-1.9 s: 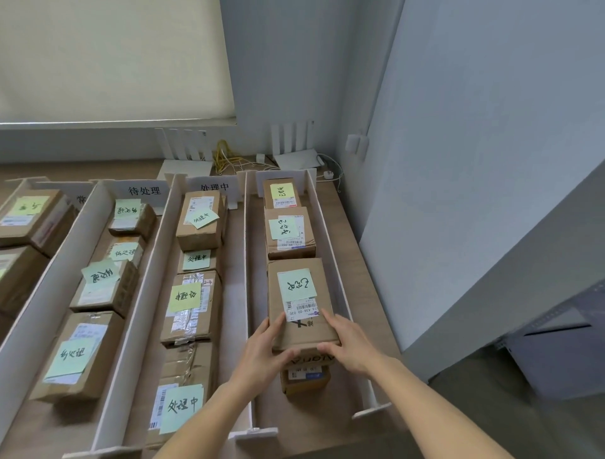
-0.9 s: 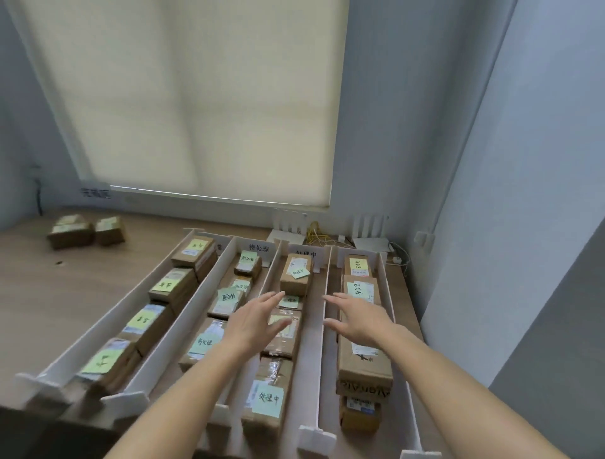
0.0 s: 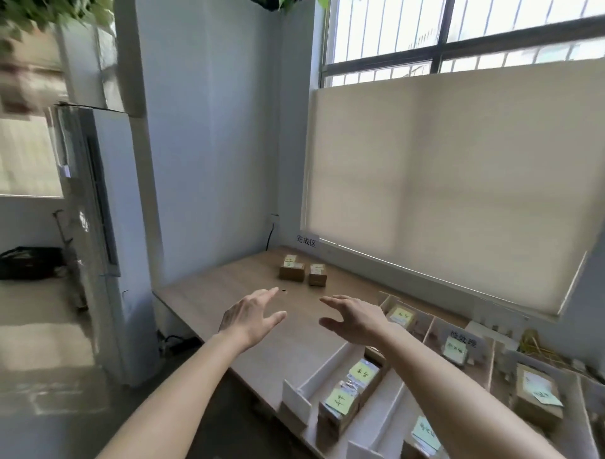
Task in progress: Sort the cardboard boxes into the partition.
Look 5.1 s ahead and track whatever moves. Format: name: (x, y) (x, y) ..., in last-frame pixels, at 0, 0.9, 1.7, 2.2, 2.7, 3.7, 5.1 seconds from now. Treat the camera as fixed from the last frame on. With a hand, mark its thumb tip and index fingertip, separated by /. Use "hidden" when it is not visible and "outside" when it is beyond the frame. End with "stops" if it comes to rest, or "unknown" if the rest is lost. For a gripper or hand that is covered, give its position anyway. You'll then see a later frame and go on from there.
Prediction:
cardboard box with green 处理中 note: (292, 271) (292, 271) (292, 271) (292, 271) (292, 271) (293, 272) (292, 246)
left hand: (286, 309)/(277, 283) (220, 240)/(218, 229) (215, 223)/(217, 216) (241, 231)/(245, 225) (264, 251)/(267, 248) (281, 265)/(285, 260) (281, 245)/(286, 237)
right hand: (319, 317)/(318, 293) (245, 244)/(251, 235) (230, 229)/(238, 224) (253, 235)/(260, 231) (270, 254)/(278, 251) (283, 268)/(291, 265) (284, 245)/(292, 240)

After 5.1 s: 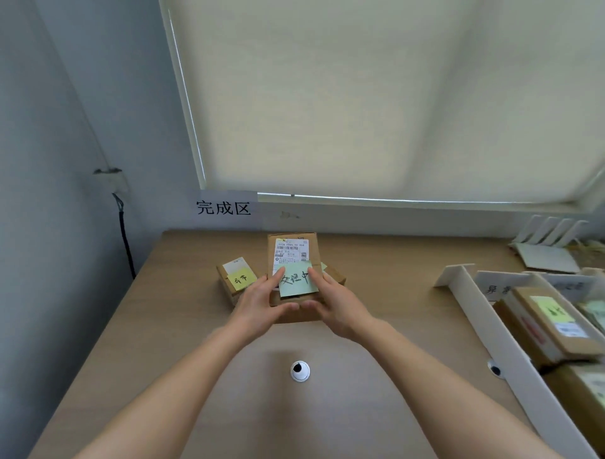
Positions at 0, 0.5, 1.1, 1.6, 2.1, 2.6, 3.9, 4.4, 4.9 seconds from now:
cardboard box with green 处理中 note: (294, 273) (436, 348) hidden hidden hidden hidden outside outside outside
left hand: (296, 303)/(281, 265) (420, 422)/(393, 304) unknown
right hand: (307, 299)/(311, 265) (457, 417)/(473, 319) unknown

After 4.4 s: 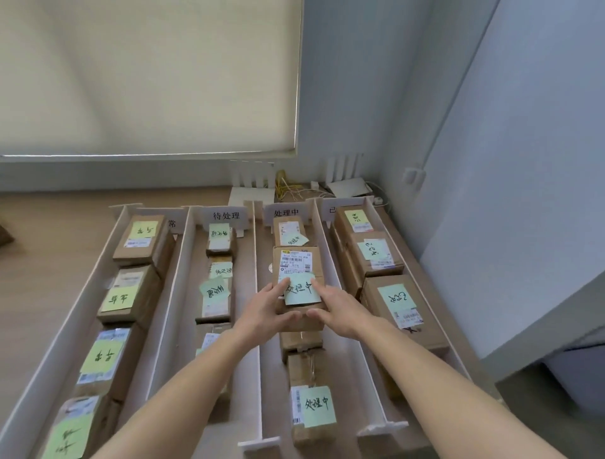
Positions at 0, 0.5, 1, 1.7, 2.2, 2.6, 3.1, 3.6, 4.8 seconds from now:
cardboard box with green 处理中 note: (298, 282) (300, 296) (298, 285) (291, 286) stops
left hand: (299, 312)/(287, 277) (304, 318)/(292, 290) (303, 306)/(291, 280) (240, 256)/(222, 233) outside unknown
right hand: (307, 309)/(312, 274) (310, 317)/(312, 289) (310, 304)/(310, 278) (260, 256)/(255, 232) outside unknown

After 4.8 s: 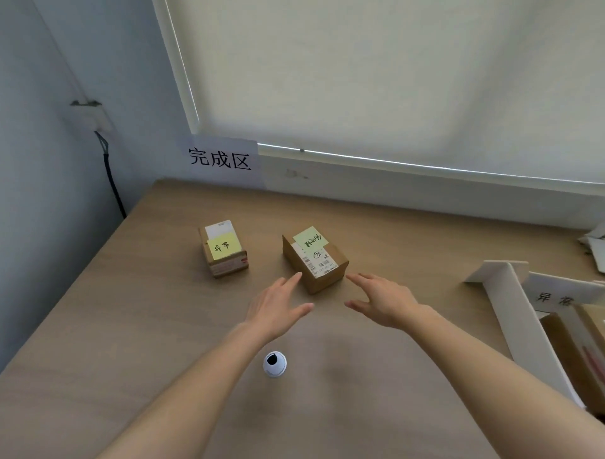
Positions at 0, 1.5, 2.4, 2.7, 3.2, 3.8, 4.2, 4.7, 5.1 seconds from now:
cardboard box with green 待处理 note and circled number: (315, 257) (348, 264) hidden hidden hidden hidden hidden hidden outside
left hand: (314, 301)/(299, 268) (353, 295)/(334, 258) unknown
right hand: (346, 298)/(346, 269) (368, 295)/(363, 258) unknown

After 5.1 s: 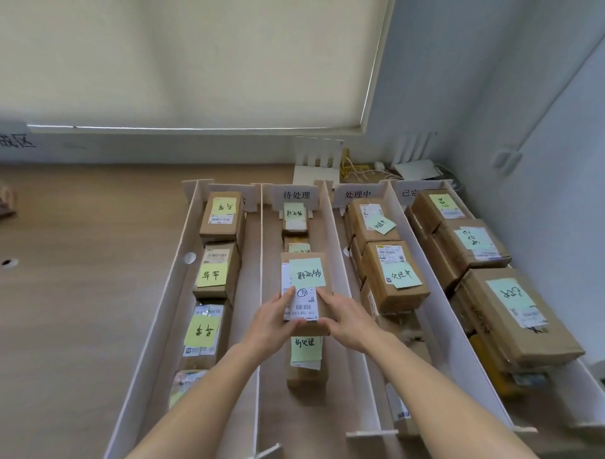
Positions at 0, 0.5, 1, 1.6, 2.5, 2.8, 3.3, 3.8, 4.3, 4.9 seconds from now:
left hand: (304, 318)/(292, 283) (304, 315)/(294, 285) (307, 320)/(298, 286) (188, 282)/(167, 249) outside outside outside outside outside outside
right hand: (318, 319)/(317, 283) (317, 315)/(315, 285) (318, 321)/(315, 290) (218, 279)/(217, 240) outside outside outside outside outside outside

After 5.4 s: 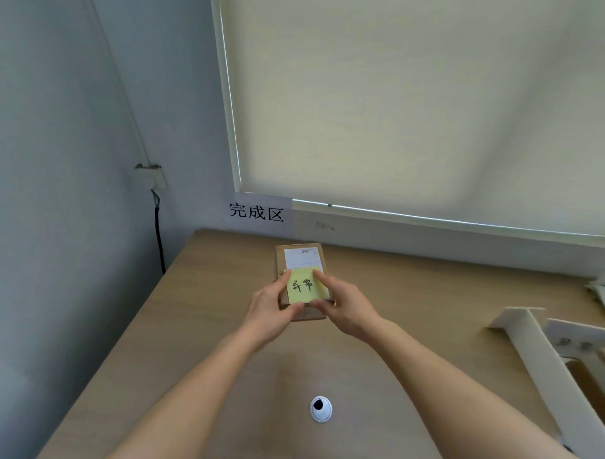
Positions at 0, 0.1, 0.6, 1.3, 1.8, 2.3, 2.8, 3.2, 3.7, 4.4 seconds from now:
small cardboard box with yellow 异常 note: (302, 279) (320, 279) outside hidden hidden hidden hidden outside outside outside
left hand: (302, 304)/(289, 269) (322, 309)/(307, 267) outside unknown
right hand: (314, 301)/(317, 270) (336, 305)/(340, 267) outside unknown

